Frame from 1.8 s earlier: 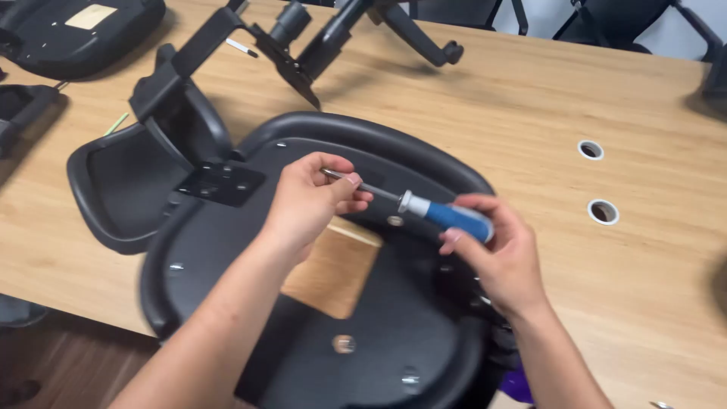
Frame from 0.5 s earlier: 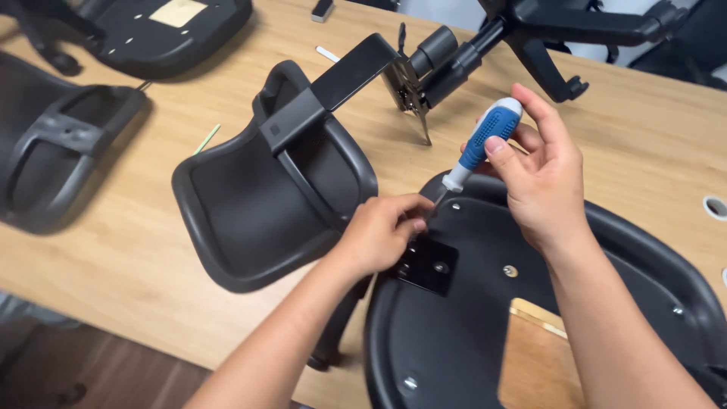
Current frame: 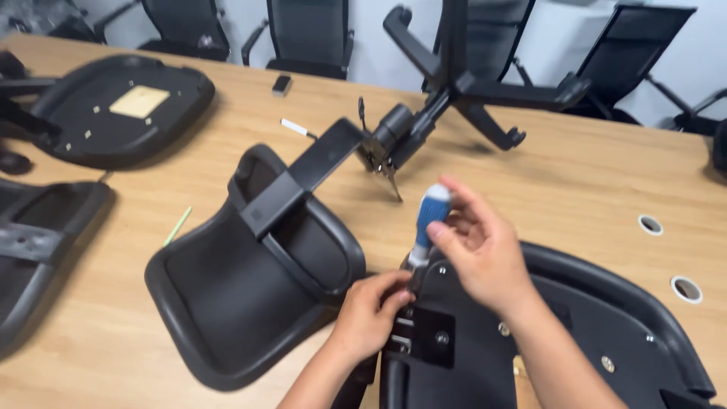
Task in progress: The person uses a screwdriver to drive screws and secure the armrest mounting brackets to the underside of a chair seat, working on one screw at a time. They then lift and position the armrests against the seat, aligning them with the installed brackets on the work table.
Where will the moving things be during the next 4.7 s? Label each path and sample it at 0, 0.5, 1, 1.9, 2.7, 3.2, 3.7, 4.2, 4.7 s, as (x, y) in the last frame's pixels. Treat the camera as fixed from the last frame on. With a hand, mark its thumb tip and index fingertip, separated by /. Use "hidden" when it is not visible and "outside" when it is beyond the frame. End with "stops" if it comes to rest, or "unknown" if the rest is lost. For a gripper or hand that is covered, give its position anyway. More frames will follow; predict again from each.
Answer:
blue and grey screwdriver: (425, 236) (421, 248) (415, 254) (410, 250) (418, 263) (418, 260) (410, 256) (412, 261) (411, 262)
left hand: (405, 293)/(409, 277) (406, 298)/(409, 282) (405, 303)/(408, 288) (403, 300)/(407, 283) (411, 302)/(412, 299) (406, 298)/(416, 295) (409, 302)/(411, 300) (410, 304)/(417, 292) (410, 302)/(417, 294)
right hand: (434, 230)/(443, 180) (431, 243)/(435, 192) (422, 249)/(422, 196) (417, 245)/(410, 194) (415, 247)/(429, 207) (399, 253)/(422, 213) (401, 256)/(412, 203) (406, 249)/(420, 197) (412, 265)/(405, 206)

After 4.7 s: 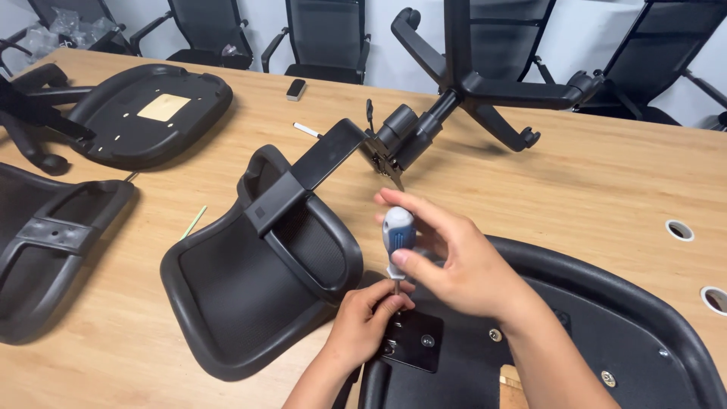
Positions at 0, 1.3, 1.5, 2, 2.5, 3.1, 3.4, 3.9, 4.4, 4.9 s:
right hand: (389, 255)/(384, 197) (391, 253)/(392, 207) (395, 250)/(381, 200) (394, 246)/(385, 193) (391, 249)/(389, 196) (382, 255)/(396, 204) (389, 260)/(383, 205) (392, 256)/(380, 205) (377, 258)/(396, 212) (378, 255)/(396, 207)

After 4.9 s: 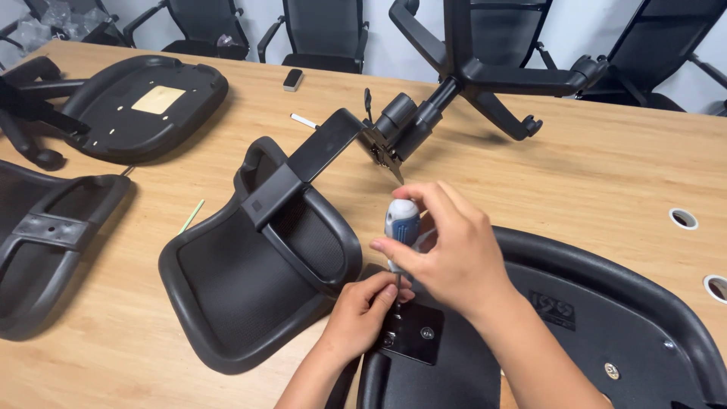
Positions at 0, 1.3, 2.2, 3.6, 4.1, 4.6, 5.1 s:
blue and grey screwdriver: (400, 245) (393, 239) (391, 258) (393, 262) (391, 258) (386, 253) (447, 238)
left hand: (395, 287)/(407, 286) (400, 292)/(407, 288) (394, 311)/(401, 309) (402, 305)/(401, 298) (400, 303)/(403, 297) (397, 298)/(401, 297) (446, 280)/(450, 278)
right hand: (379, 246)/(396, 197) (376, 240)/(395, 192) (390, 263)/(378, 197) (382, 268)/(382, 204) (388, 258)/(375, 206) (365, 255)/(380, 204) (443, 234)/(446, 177)

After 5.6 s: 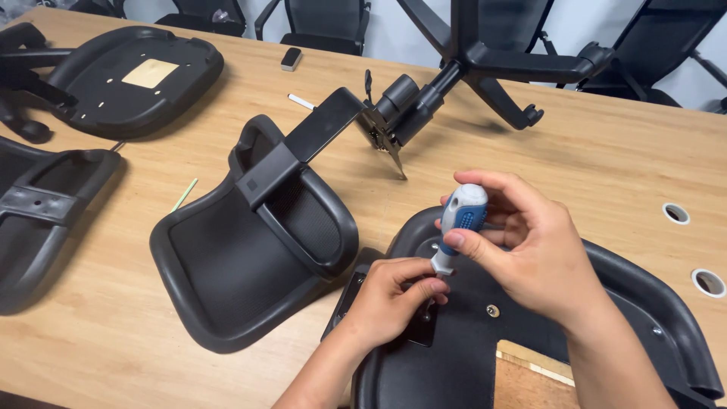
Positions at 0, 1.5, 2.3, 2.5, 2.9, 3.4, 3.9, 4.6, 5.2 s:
blue and grey screwdriver: (452, 241) (436, 251) (443, 252) (441, 252) (442, 243) (485, 248) (676, 346) outside outside
left hand: (443, 283)/(448, 278) (428, 290)/(438, 285) (439, 297)/(434, 282) (439, 294)/(437, 285) (435, 289)/(437, 287) (461, 289)/(458, 280) (625, 374)/(612, 358) outside outside
right hand: (451, 236)/(457, 179) (461, 241)/(443, 187) (423, 250)/(443, 198) (442, 249)/(431, 195) (421, 237)/(448, 189) (497, 235)/(506, 184) (721, 341)/outside outside outside

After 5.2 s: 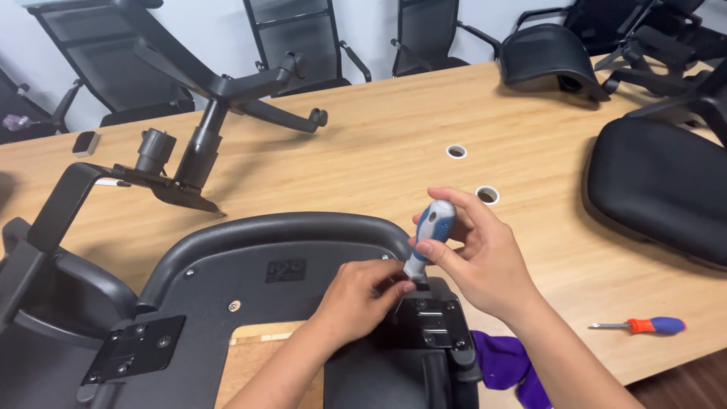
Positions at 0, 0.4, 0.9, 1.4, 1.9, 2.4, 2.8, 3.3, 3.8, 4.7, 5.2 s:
left hand: (413, 284)/(407, 272) (410, 280)/(404, 272) (413, 279)/(410, 266) (413, 281)/(408, 268) (411, 281)/(405, 271) (412, 279)/(407, 268) (409, 279)/(408, 269) (413, 286)/(415, 276) (412, 288)/(414, 284) (413, 294)/(406, 288) (417, 294)/(414, 283)
right hand: (422, 246)/(427, 197) (424, 237)/(427, 187) (432, 233)/(435, 181) (429, 238)/(427, 187) (428, 237)/(424, 188) (434, 239)/(426, 186) (440, 231)/(428, 183) (427, 234)/(428, 189) (410, 242)/(415, 201) (419, 249)/(420, 203) (427, 252)/(417, 209)

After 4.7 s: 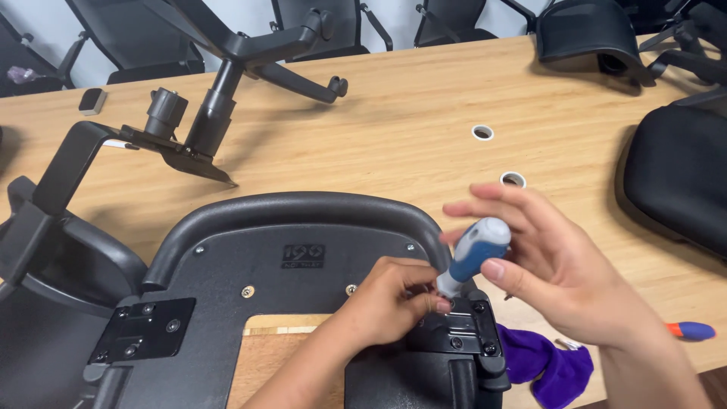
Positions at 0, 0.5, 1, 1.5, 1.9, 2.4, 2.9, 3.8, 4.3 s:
blue and grey screwdriver: (466, 264) (473, 267) (467, 258) (457, 256) (462, 250) (499, 237) (494, 236) (510, 235) (506, 236)
left hand: (448, 305)/(439, 298) (453, 307)/(449, 293) (446, 298)/(449, 295) (440, 298)/(448, 296) (444, 292)/(451, 289) (476, 276)/(477, 271) (472, 273)/(474, 275) (478, 274)/(488, 275) (472, 282)/(480, 278)
right hand: (472, 266)/(475, 209) (479, 267)/(467, 214) (467, 260)/(468, 209) (459, 263)/(466, 207) (462, 247)/(483, 194) (501, 231)/(522, 179) (521, 234)/(522, 175) (498, 225)/(517, 181) (504, 215)/(520, 179)

